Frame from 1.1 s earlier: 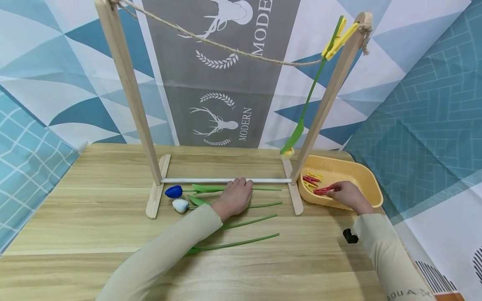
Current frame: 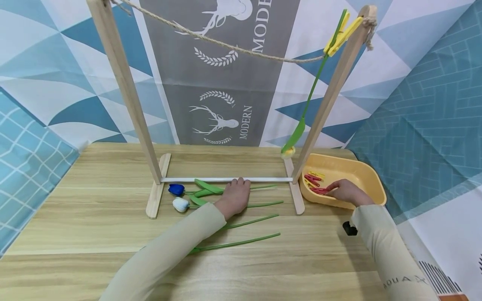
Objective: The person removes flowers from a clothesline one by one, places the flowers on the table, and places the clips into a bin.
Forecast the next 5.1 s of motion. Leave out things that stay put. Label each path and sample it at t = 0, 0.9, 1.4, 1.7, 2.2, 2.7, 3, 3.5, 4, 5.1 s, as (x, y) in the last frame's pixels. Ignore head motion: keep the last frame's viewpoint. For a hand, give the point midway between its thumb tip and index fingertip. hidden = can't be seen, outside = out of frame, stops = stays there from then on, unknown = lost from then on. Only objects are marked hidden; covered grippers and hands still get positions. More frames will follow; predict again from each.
blue tulip: (222, 191) (218, 194) (231, 205) stops
pale yellow tulip: (310, 94) (310, 94) (310, 94) (310, 94) (310, 94) (310, 94) (310, 94) (310, 94) (314, 87) (301, 82)
yellow clothespin: (341, 36) (341, 36) (341, 36) (341, 36) (341, 36) (341, 36) (341, 36) (341, 36) (338, 35) (352, 36)
left hand: (243, 191) (241, 191) (245, 182) (249, 167) (263, 139) (281, 112) (293, 95) (308, 84) (314, 84) (303, 82)
right hand: (325, 196) (325, 196) (325, 178) (331, 159) (341, 123) (359, 60) (371, 20) (353, 10) (348, 13) (365, 31)

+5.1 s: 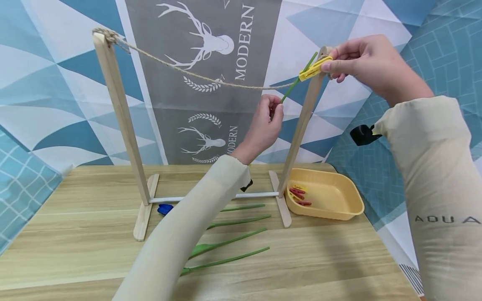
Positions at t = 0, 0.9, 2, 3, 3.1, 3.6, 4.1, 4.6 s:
pale yellow tulip: (279, 104) (254, 138) (211, 199) (198, 243) (197, 246) (194, 271) (192, 281) (192, 287)
yellow clothespin: (316, 68) (343, 68) (321, 155) (310, 183) (311, 185) (312, 191) (311, 193) (310, 195)
left hand: (279, 104) (264, 133) (235, 199) (221, 241) (220, 245) (219, 268) (218, 276) (216, 281)
right hand: (323, 65) (351, 71) (326, 156) (315, 185) (316, 186) (319, 191) (316, 192) (316, 194)

